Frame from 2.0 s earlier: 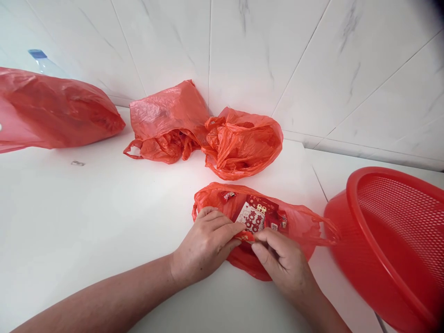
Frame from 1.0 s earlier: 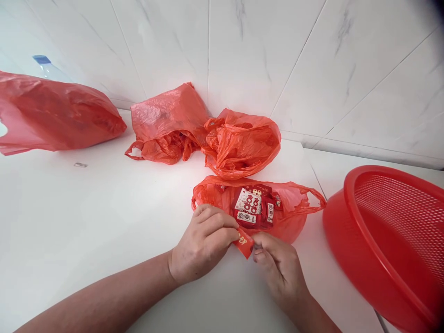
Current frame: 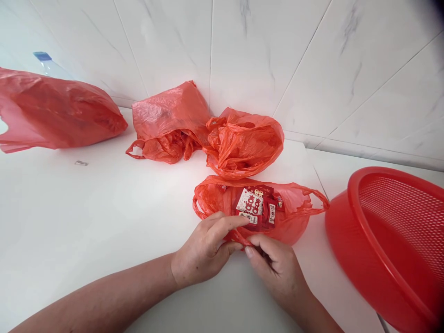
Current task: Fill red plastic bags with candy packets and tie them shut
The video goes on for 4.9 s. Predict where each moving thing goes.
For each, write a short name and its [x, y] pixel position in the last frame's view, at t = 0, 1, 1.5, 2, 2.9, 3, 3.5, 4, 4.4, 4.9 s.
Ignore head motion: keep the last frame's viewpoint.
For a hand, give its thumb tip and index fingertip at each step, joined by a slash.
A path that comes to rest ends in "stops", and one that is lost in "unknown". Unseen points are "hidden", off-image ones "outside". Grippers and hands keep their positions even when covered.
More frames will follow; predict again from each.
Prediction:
small red candy with gold lettering: [242, 238] [246, 242] [238, 220] [241, 226] [245, 237] [243, 236] [248, 237] stops
left hand: [239, 242]/[248, 222] [243, 245]/[249, 236] [227, 220]/[235, 221] [232, 225]/[241, 221] [235, 232]/[240, 237] [234, 230]/[240, 237] [237, 233]/[244, 234] [238, 231]/[243, 232] [235, 231]/[235, 239] [243, 239]/[238, 238]
right hand: [249, 248]/[246, 256] [251, 249]/[251, 257] [251, 243]/[250, 230] [250, 245]/[248, 245] [250, 243]/[250, 243] [249, 245]/[248, 243] [259, 241]/[256, 244] [258, 241]/[255, 244] [260, 240]/[257, 248] [260, 240]/[260, 251]

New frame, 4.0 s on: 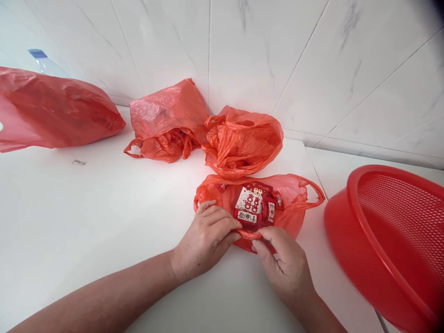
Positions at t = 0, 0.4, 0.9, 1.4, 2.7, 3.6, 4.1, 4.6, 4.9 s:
small red candy with gold lettering: [248, 234] [247, 234] [248, 234] [246, 237] [245, 238] [244, 242] [245, 243] [247, 238] [247, 240]
left hand: [237, 230]/[242, 231] [234, 229]/[234, 238] [242, 237]/[238, 237] [243, 238]/[234, 241] [238, 236]/[239, 240] [234, 237]/[238, 248] [235, 234]/[236, 245] [239, 240]/[239, 242] [238, 238]/[239, 246]
right hand: [257, 240]/[255, 242] [259, 239]/[256, 246] [259, 238]/[260, 250] [253, 245]/[255, 253] [252, 243]/[252, 253] [250, 245]/[253, 257] [249, 247]/[246, 243] [257, 241]/[254, 246] [255, 244]/[252, 248]

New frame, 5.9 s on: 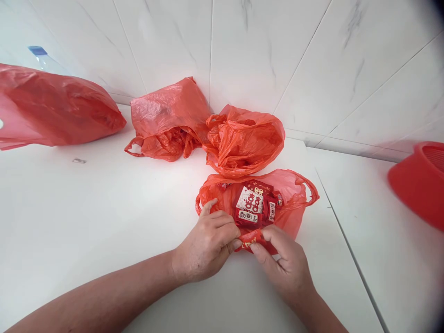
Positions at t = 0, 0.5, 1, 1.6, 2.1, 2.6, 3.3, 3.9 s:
left hand: [239, 238]/[233, 248] [245, 241]/[239, 245] [244, 244]/[234, 251] [248, 247]/[235, 252] [241, 236]/[235, 243] [245, 240]/[232, 250] [248, 248]/[233, 252] [247, 247]/[249, 242]

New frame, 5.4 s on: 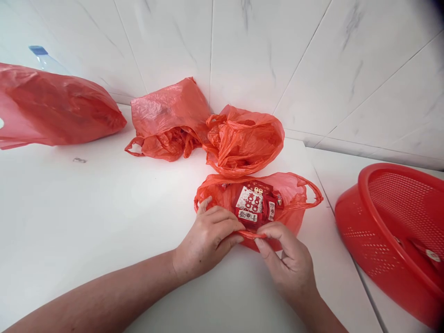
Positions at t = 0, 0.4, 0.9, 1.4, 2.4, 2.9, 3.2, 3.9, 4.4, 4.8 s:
left hand: [242, 236]/[244, 233] [236, 231]/[239, 236] [242, 238]/[241, 233] [236, 234]/[238, 242] [242, 241]/[238, 246] [244, 243]/[244, 240] [243, 244]/[242, 245] [241, 237]/[243, 233] [230, 228]/[241, 238] [227, 228]/[232, 242]
right hand: [259, 239]/[259, 241] [256, 242]/[255, 242] [259, 238]/[255, 242] [260, 239]/[259, 250] [251, 244]/[249, 247] [252, 243]/[250, 247] [251, 245]/[249, 245] [259, 240]/[257, 245] [256, 240]/[253, 232] [258, 242]/[255, 238]

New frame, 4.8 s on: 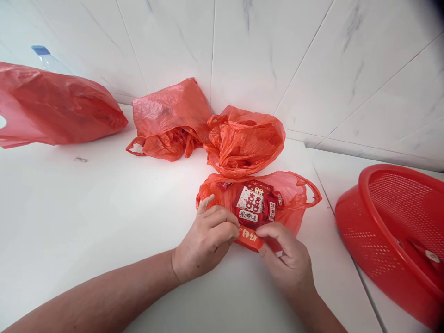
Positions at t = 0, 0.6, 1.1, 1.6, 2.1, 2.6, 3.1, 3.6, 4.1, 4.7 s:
left hand: [228, 227]/[233, 242] [225, 228]/[236, 240] [225, 232]/[234, 243] [233, 235]/[237, 241] [242, 239]/[243, 238] [237, 234]/[244, 242] [240, 237]/[242, 242] [241, 239]/[239, 244] [246, 241]/[239, 243] [241, 237]/[242, 242]
right hand: [259, 242]/[256, 238] [260, 239]/[256, 243] [254, 242]/[254, 243] [255, 242]/[257, 245] [254, 242]/[256, 247] [253, 243]/[252, 244] [252, 243]/[250, 245] stops

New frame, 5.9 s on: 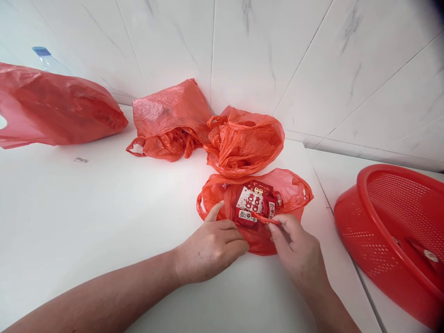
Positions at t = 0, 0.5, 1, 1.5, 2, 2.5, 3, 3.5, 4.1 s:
small red candy with gold lettering: [264, 219] [260, 207] [254, 208] [251, 207] [249, 209] [249, 208] [248, 210] [247, 209] hidden
left hand: [241, 244]/[245, 254] [244, 248]/[247, 248] stops
right hand: [273, 226]/[271, 225] [270, 212]/[267, 207] [266, 212]/[260, 204] [267, 213]/[259, 201] [266, 214]/[257, 208] [262, 216]/[254, 205] [261, 217]/[251, 209] [261, 217]/[250, 208] [277, 213]/[274, 202]

